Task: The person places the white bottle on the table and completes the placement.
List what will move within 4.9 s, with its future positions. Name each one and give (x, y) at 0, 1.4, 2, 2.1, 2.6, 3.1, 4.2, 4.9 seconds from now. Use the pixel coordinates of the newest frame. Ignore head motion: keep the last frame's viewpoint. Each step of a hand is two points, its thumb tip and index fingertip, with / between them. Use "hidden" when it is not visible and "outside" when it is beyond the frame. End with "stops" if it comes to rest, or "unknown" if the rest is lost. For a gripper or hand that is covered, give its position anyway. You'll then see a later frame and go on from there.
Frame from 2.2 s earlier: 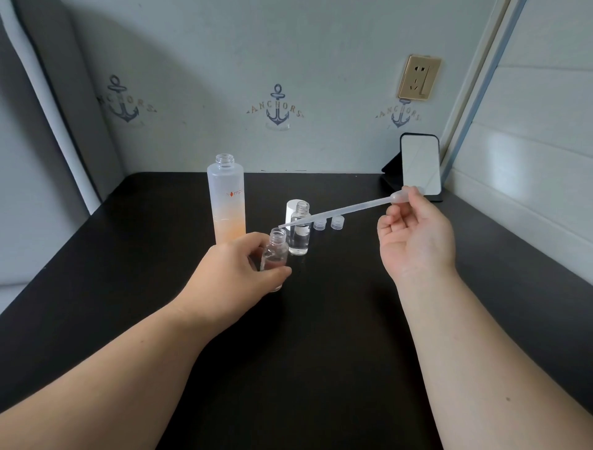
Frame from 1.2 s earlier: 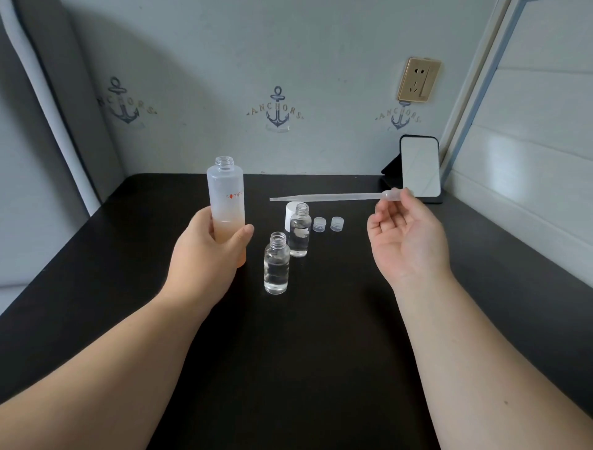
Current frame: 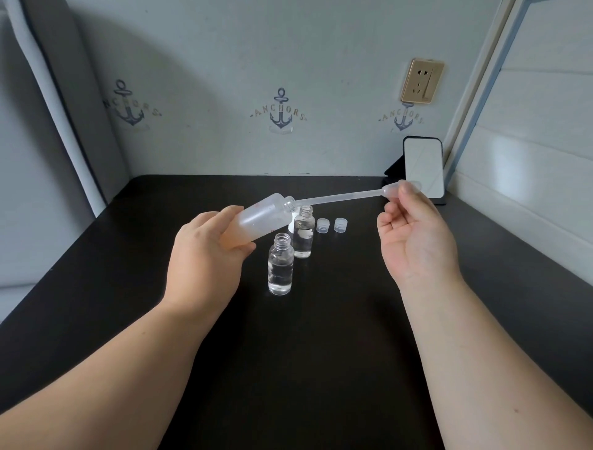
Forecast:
tall frosted white and orange bottle: (252, 224) (264, 227) (251, 214) (248, 212) (234, 211) stops
plastic dropper pipette: (345, 197) (314, 209) (354, 191) (353, 189) (357, 205) (354, 214) (358, 211) (357, 210)
left hand: (247, 242)/(243, 208) (256, 247)/(249, 208) (248, 236)/(241, 209) (249, 233)/(241, 214) (251, 225)/(232, 215) (209, 226)/(197, 191) (297, 276)/(294, 260) (296, 277)/(293, 261)
right hand: (395, 188)/(396, 186) (357, 196)/(352, 196) (409, 190)/(401, 191) (410, 192)/(403, 191) (409, 195)/(406, 198) (408, 195)/(404, 200) (406, 187)/(406, 191) (403, 188)/(404, 188)

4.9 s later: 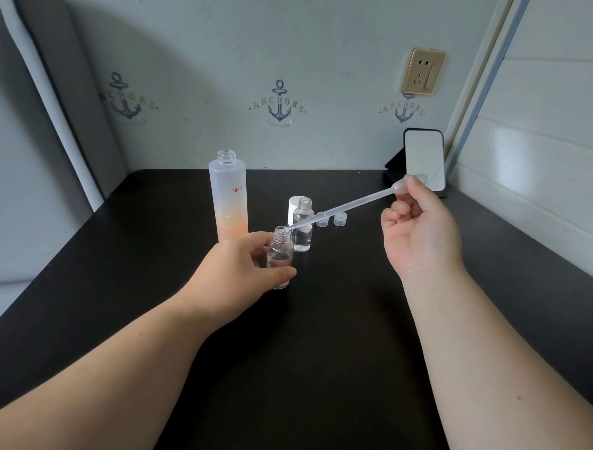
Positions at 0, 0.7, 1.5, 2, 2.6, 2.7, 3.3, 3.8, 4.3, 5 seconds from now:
plastic dropper pipette: (357, 202) (355, 205) (355, 208) (355, 202) (366, 196) (358, 199) (335, 242) (293, 312) (292, 310) (289, 302)
small clear bottle: (280, 257) (279, 257) (279, 257) (278, 251) (277, 238) (277, 238) (275, 242) (275, 242) (275, 242) (277, 237)
left hand: (295, 270)/(292, 254) (294, 270)/(290, 255) (294, 270)/(290, 255) (293, 261)/(286, 253) (287, 249)/(281, 245) (290, 249)/(282, 247) (231, 249)/(238, 239) (212, 250)/(221, 248) (239, 252)/(247, 249) (292, 234)/(269, 239)
right hand: (403, 180)/(404, 180) (400, 182)/(404, 182) (399, 186)/(400, 186) (408, 188)/(402, 187) (397, 206)/(403, 194) (395, 210)/(400, 196) (388, 241)/(389, 236) (349, 292)/(352, 272) (344, 320)/(336, 311) (331, 226)/(332, 208)

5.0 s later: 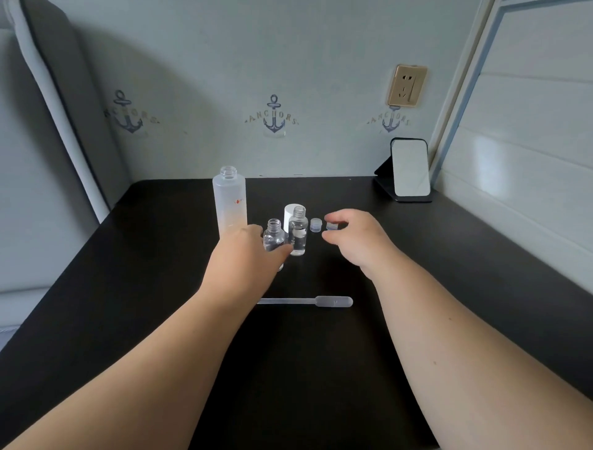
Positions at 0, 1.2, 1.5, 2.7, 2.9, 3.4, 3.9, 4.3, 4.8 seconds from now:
small clear bottle: (274, 243) (278, 243) (281, 244) (288, 250) stops
small translucent cap: (332, 227) (326, 208) (298, 219) (303, 236) stops
left hand: (288, 241)/(267, 245) (290, 247)/(278, 237) (297, 247)/(290, 237) (299, 254)/(304, 245) (302, 256)/(303, 256) (302, 255)/(306, 248) (303, 255)/(307, 251) (303, 257)/(306, 253) (304, 257)/(310, 249)
right hand: (324, 232)/(324, 215) (326, 206)/(322, 198) (300, 224)/(292, 204) (309, 238)/(294, 226) (303, 242)/(298, 220) (309, 234)/(299, 215) (304, 239)/(297, 216) (301, 238)/(297, 218) (297, 243)/(300, 235)

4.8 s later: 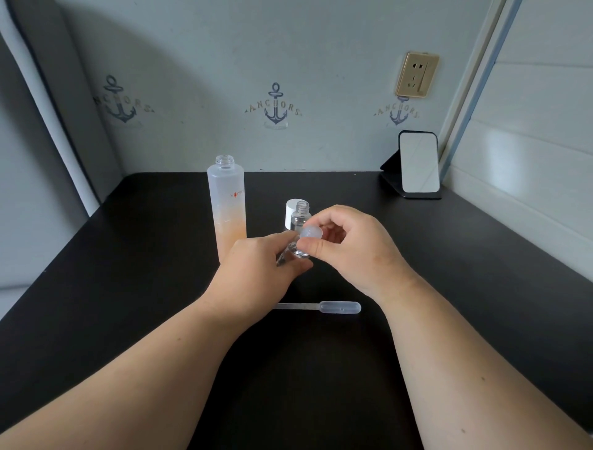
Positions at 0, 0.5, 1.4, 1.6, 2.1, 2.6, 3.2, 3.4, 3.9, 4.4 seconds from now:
small clear bottle: (292, 250) (293, 249) (326, 231) stops
small clear bottle: (299, 219) (299, 219) (299, 219) (299, 219) (299, 219) (299, 219) (310, 224) (310, 225) (302, 241) (292, 239)
small translucent cap: (310, 234) (311, 233) (331, 204) stops
small translucent cap: hidden hidden hidden hidden (339, 221) (349, 225) (370, 215) (372, 208) (320, 202) (313, 222)
left hand: (307, 256)/(314, 248) (305, 256)/(309, 251) (289, 244)/(282, 229) (291, 244)/(282, 230) (290, 244)/(278, 226) (299, 244)/(276, 220) (309, 224)/(285, 229) (307, 226)/(292, 237) (307, 241)/(291, 245) (307, 256)/(303, 239)
right hand: (300, 240)/(304, 232) (303, 236)/(301, 231) (324, 206)/(326, 203) (324, 211)/(334, 191) (349, 226)/(334, 200) (353, 220)/(341, 211) (372, 210)/(371, 196) (374, 202)/(375, 189) (320, 194)/(322, 185) (312, 216)/(310, 203)

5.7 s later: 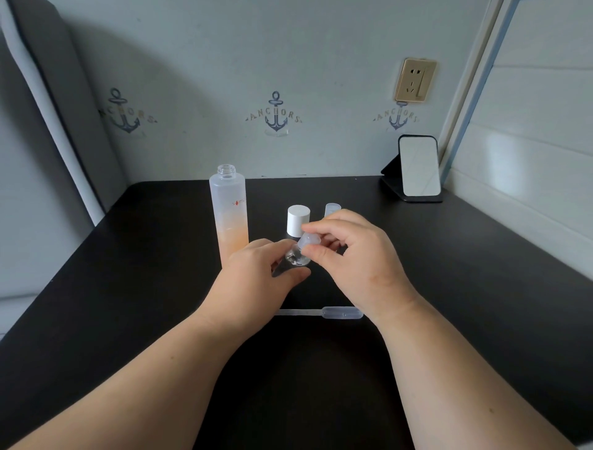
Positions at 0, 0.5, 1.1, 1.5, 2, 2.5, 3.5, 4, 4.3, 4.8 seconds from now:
plastic dropper pipette: (291, 312) (291, 312) (291, 312) (291, 312) (291, 312) (291, 312) (291, 312) (291, 312) (284, 315) (295, 261)
small clear bottle: (293, 259) (294, 259) (294, 259) (294, 259) (294, 259) (331, 256) (353, 238) stops
small translucent cap: (309, 243) (309, 242) (310, 242) (308, 242) (308, 243) (343, 223) (358, 212) stops
left hand: (307, 266)/(305, 262) (309, 266)/(307, 259) (309, 267)/(308, 258) (308, 266)/(308, 254) (308, 267)/(307, 263) (295, 246)/(291, 233) (271, 247)/(271, 239) (255, 252)/(257, 260) (223, 286)/(229, 293) (227, 291)/(237, 299)
right hand: (305, 247)/(304, 227) (310, 240)/(303, 216) (305, 243)/(304, 222) (307, 241)/(304, 220) (306, 241)/(301, 220) (345, 219)/(337, 215) (368, 220)/(377, 197) (308, 292)/(312, 282) (313, 317)/(314, 314) (328, 293)/(318, 296)

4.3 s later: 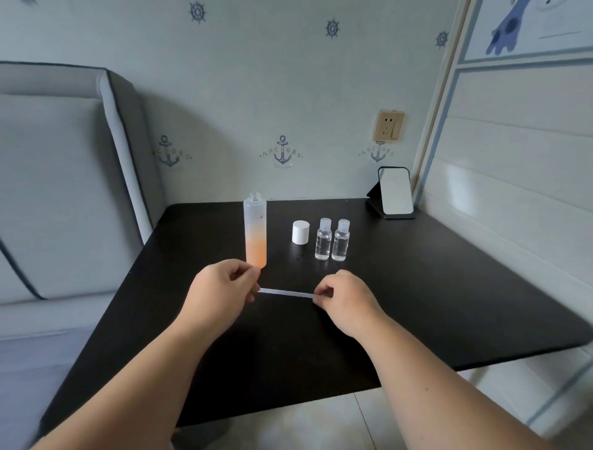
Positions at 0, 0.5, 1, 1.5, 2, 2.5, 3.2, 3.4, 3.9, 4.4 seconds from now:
plastic dropper pipette: (293, 293) (300, 255) (349, 252) (443, 222) outside hidden hidden hidden hidden hidden
left hand: (256, 268)/(259, 273) (257, 272)/(264, 278) (282, 254)/(296, 258) (352, 206)/(368, 210) (528, 236)/(544, 247) outside unknown
right hand: (312, 295)/(313, 293) (322, 277)/(315, 278) (360, 269)/(352, 271) (451, 240)/(445, 243) outside unknown

